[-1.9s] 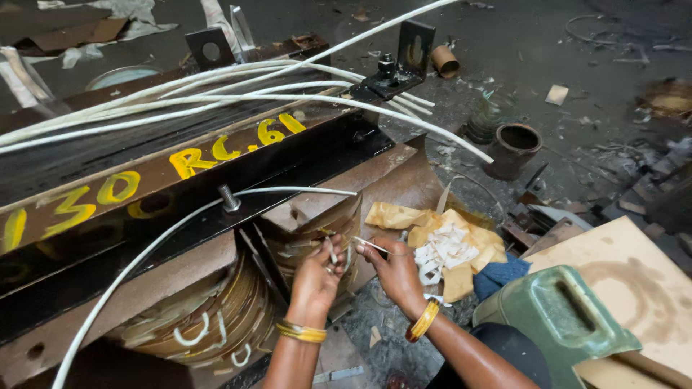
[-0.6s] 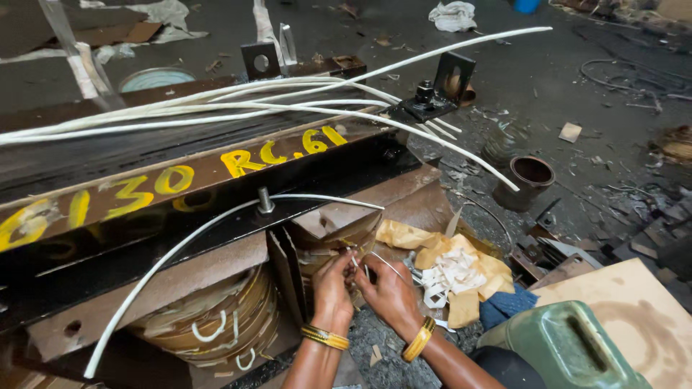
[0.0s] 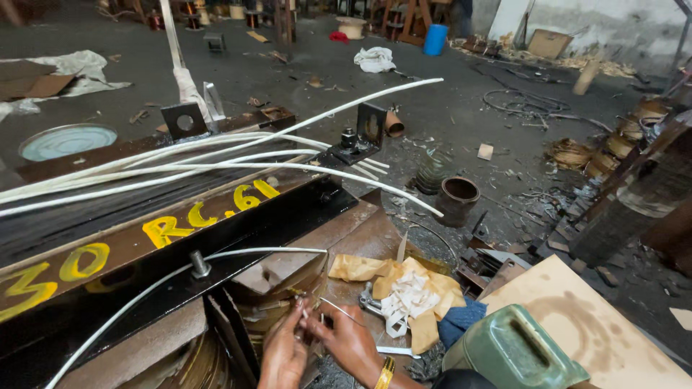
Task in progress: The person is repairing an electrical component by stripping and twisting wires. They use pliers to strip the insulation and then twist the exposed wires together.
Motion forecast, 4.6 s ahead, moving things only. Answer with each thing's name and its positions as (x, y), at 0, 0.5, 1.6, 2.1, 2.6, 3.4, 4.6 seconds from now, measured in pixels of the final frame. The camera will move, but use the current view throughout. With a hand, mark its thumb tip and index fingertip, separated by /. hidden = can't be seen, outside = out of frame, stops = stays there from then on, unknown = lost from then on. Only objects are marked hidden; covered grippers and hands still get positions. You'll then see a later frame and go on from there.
left hand: (296, 306)/(303, 301) (293, 305)/(306, 303) (292, 305)/(306, 303) (311, 297)/(318, 297) (314, 301)/(320, 300) (317, 298)/(323, 296) (312, 299)/(319, 303)
right hand: (308, 323)/(316, 319) (311, 321)/(315, 318) (312, 336)/(324, 326) (337, 327)/(339, 323) (328, 327)/(327, 321) (330, 325)/(326, 322) (322, 308)/(319, 317)

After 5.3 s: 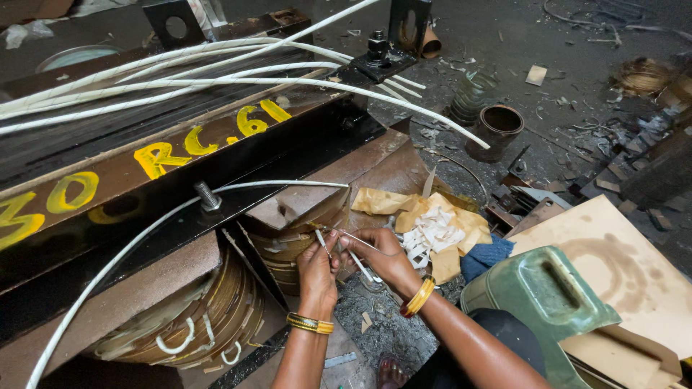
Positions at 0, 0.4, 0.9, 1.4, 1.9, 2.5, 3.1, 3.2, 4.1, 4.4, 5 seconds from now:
thin wire leads with white sleeves: (335, 242) (336, 242) (335, 242) (338, 242) (336, 241) (337, 240) (327, 245) (321, 243) (331, 242) (337, 241) (338, 239)
left hand: (333, 233)/(337, 236) (334, 233)/(338, 235) (334, 233)/(342, 240) (335, 234)/(342, 239) (335, 235)/(345, 235) (337, 235)/(340, 237) (322, 242)/(328, 235) (326, 231)/(330, 226) (332, 248)/(340, 242) (335, 237)/(346, 230) (340, 234)/(346, 232)
right hand: (345, 243)/(344, 250) (344, 244)/(341, 251) (345, 246)/(342, 255) (348, 251)/(345, 257) (344, 245)/(340, 259) (341, 250)/(346, 251) (337, 241)/(332, 243) (335, 246)/(345, 243) (340, 255)/(341, 246) (347, 246)/(348, 249) (350, 247)/(352, 251)

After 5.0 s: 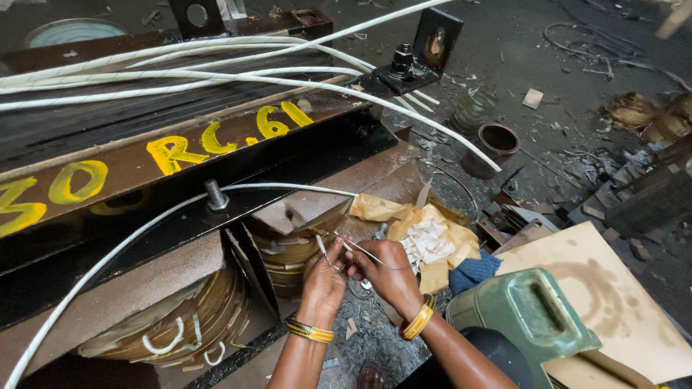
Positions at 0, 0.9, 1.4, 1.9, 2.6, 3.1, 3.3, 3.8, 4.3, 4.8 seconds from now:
thin wire leads with white sleeves: (336, 245) (335, 244) (336, 245) (336, 247) (334, 244) (333, 243) (332, 243) (327, 243) (318, 232) (321, 237)
left hand: (337, 240)/(344, 239) (338, 236)/(350, 234) (343, 235)/(348, 237) (340, 236)/(350, 237) (334, 239)/(347, 238) (334, 233)/(345, 234) (330, 234)/(344, 232) (304, 265)/(316, 247) (313, 233)/(323, 219) (298, 247)/(298, 247)
right hand: (349, 255)/(350, 259) (349, 248)/(349, 256) (348, 252)/(356, 257) (346, 255)/(346, 252) (348, 250)/(346, 254) (347, 246)/(341, 257) (344, 247)/(337, 254) (335, 248)/(331, 247) (320, 234)/(320, 228) (326, 245)/(325, 240)

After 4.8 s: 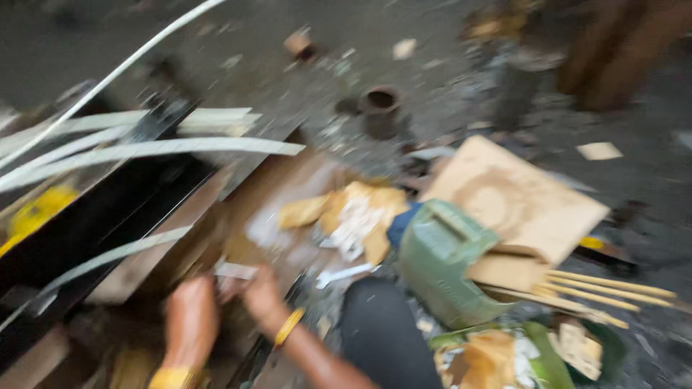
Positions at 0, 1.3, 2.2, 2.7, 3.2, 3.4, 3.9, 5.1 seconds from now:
left hand: (209, 289)/(210, 289) (216, 278)/(216, 280) (212, 283)/(217, 270) (213, 283)/(216, 271) (214, 284)/(217, 272) (214, 282)/(217, 273) (214, 284)/(219, 272) (218, 287)/(219, 281)
right hand: (228, 275)/(223, 272) (227, 275)/(221, 278) (224, 279)/(220, 286) (227, 287)/(228, 277) (227, 284)/(223, 289) (239, 282)/(238, 278) (228, 283)/(234, 282) (237, 278)/(240, 279)

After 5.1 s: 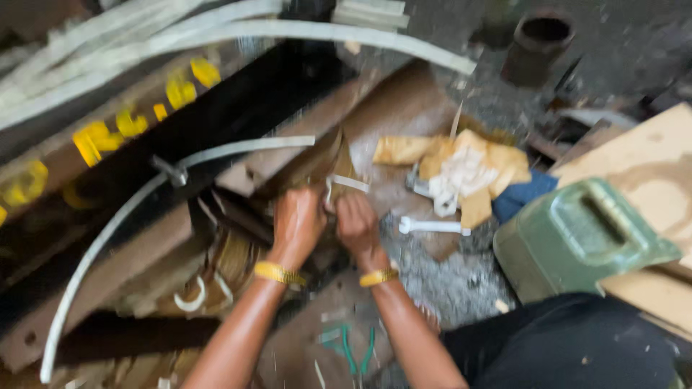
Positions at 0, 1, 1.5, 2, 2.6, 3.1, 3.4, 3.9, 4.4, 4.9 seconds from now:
green-handled pliers: (331, 337) (331, 337) (342, 344) (398, 261) (375, 207) (372, 203) (375, 199) (369, 207) (329, 250) (366, 223)
right hand: (337, 202)/(340, 204) (312, 339)/(307, 324) (329, 339)/(320, 332) (392, 277)/(380, 245) (373, 218)/(377, 210) (366, 212)/(367, 206) (371, 206)/(370, 199) (364, 219)/(360, 219) (326, 246)/(315, 241) (353, 234)/(352, 224)

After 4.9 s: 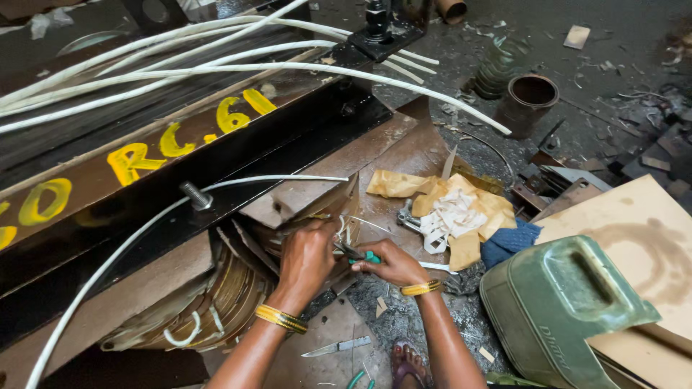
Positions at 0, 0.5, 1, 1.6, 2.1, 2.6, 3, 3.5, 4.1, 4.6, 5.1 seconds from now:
green-handled pliers: (360, 256) (351, 259) (343, 275) (380, 236) (381, 240) (382, 237) (384, 236) (364, 247) (324, 287) (380, 248) (382, 240)
right hand: (353, 269)/(352, 259) (344, 270)/(338, 271) (339, 285)/(333, 280) (400, 241)/(386, 228) (393, 246)/(389, 233) (393, 242)/(390, 232) (378, 248)/(386, 234) (359, 260)/(366, 264) (335, 278)/(318, 292) (377, 263)/(380, 249) (386, 250)/(388, 236)

